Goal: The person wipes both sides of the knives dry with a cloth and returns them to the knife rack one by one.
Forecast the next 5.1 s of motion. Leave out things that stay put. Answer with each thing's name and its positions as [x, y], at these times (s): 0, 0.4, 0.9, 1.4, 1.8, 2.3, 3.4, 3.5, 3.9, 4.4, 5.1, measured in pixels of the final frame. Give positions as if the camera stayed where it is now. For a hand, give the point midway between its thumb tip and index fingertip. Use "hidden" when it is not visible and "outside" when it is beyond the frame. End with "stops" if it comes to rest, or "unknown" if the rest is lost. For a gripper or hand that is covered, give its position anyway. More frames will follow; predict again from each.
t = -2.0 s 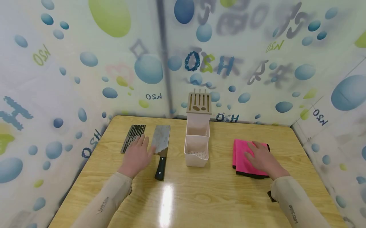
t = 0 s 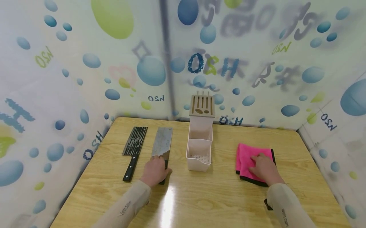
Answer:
plain steel cleaver with black handle: [162, 144] [163, 145] [162, 144] [162, 139] [164, 135] [166, 126] [180, 108] [183, 108] [191, 110] [191, 121] [190, 122]
pink cloth with black trim: [251, 161] [251, 162] [250, 162] [250, 160] [246, 156] [239, 148] [214, 125] [212, 125] [207, 125] [203, 122] [202, 121]
left hand: [163, 169] [163, 167] [158, 165] [157, 157] [157, 153] [157, 148] [169, 136] [170, 136] [178, 138] [184, 141] [186, 144]
right hand: [248, 163] [248, 164] [249, 169] [252, 167] [249, 156] [242, 144] [218, 123] [217, 123] [212, 123] [210, 120] [197, 124]

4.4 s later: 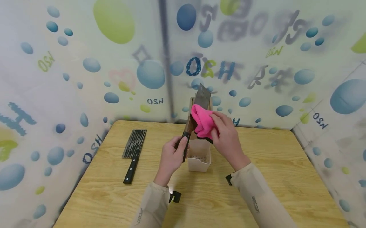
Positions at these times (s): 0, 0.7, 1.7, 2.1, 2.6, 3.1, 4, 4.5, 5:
plain steel cleaver with black handle: [192, 121] [191, 123] [197, 107] [200, 106] [192, 125] [195, 124] [196, 124] [196, 120] [195, 117]
pink cloth with black trim: [203, 122] [202, 121] [203, 124] [204, 122] [202, 119] [204, 116] [205, 116] [206, 108] [205, 106]
right hand: [209, 120] [197, 124] [190, 134] [193, 131] [198, 121] [203, 115] [203, 116] [206, 106] [204, 103]

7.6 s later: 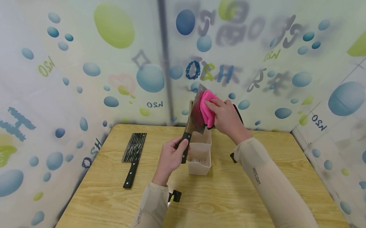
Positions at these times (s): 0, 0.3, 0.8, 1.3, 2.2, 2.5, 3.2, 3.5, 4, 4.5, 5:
pink cloth with black trim: [208, 108] [207, 111] [204, 115] [202, 121] [204, 119] [205, 117] [207, 113] [206, 115] [209, 111] [212, 105] [212, 105]
right hand: [207, 107] [204, 111] [200, 117] [197, 124] [201, 121] [204, 117] [206, 112] [205, 115] [208, 111] [212, 106] [211, 106]

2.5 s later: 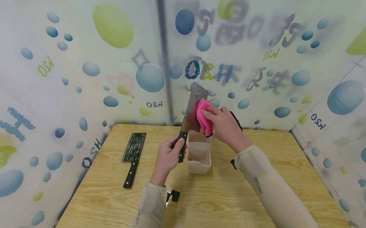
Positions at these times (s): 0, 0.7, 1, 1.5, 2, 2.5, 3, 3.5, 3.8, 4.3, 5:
pink cloth with black trim: [205, 117] [206, 112] [206, 114] [208, 111] [212, 105] [212, 105] [210, 109] [207, 115] [208, 118] [211, 114] [211, 102]
right hand: [204, 116] [206, 112] [205, 114] [208, 110] [211, 105] [211, 105] [209, 110] [202, 121] [198, 127] [198, 123] [200, 108]

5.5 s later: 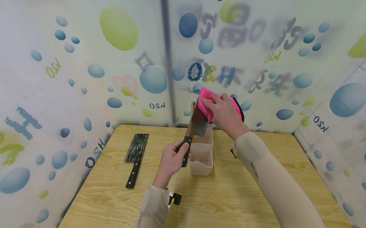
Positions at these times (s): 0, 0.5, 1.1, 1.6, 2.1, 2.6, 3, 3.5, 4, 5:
plain steel cleaver with black handle: [198, 120] [194, 126] [202, 101] [200, 102] [198, 104] [204, 102] [196, 130] [201, 128] [204, 126] [196, 118]
pink cloth with black trim: [210, 102] [204, 110] [201, 118] [202, 122] [200, 122] [203, 120] [207, 115] [213, 108] [216, 109] [208, 119]
right hand: [203, 108] [196, 116] [192, 124] [189, 131] [187, 134] [193, 128] [197, 125] [206, 115] [215, 106] [206, 120]

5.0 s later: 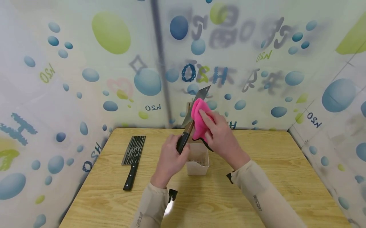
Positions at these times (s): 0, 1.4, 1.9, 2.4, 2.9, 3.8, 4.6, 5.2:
plain steel cleaver with black handle: [189, 118] [189, 113] [192, 114] [191, 120] [194, 123] [198, 125] stops
pink cloth with black trim: [201, 119] [197, 132] [202, 131] [205, 124] [209, 121] [217, 118] [215, 118] [217, 116]
left hand: [183, 143] [180, 142] [181, 143] [182, 145] [182, 149] [185, 152] stops
right hand: [199, 120] [185, 142] [189, 138] [204, 123] [211, 119] [219, 114] [211, 114] [208, 115]

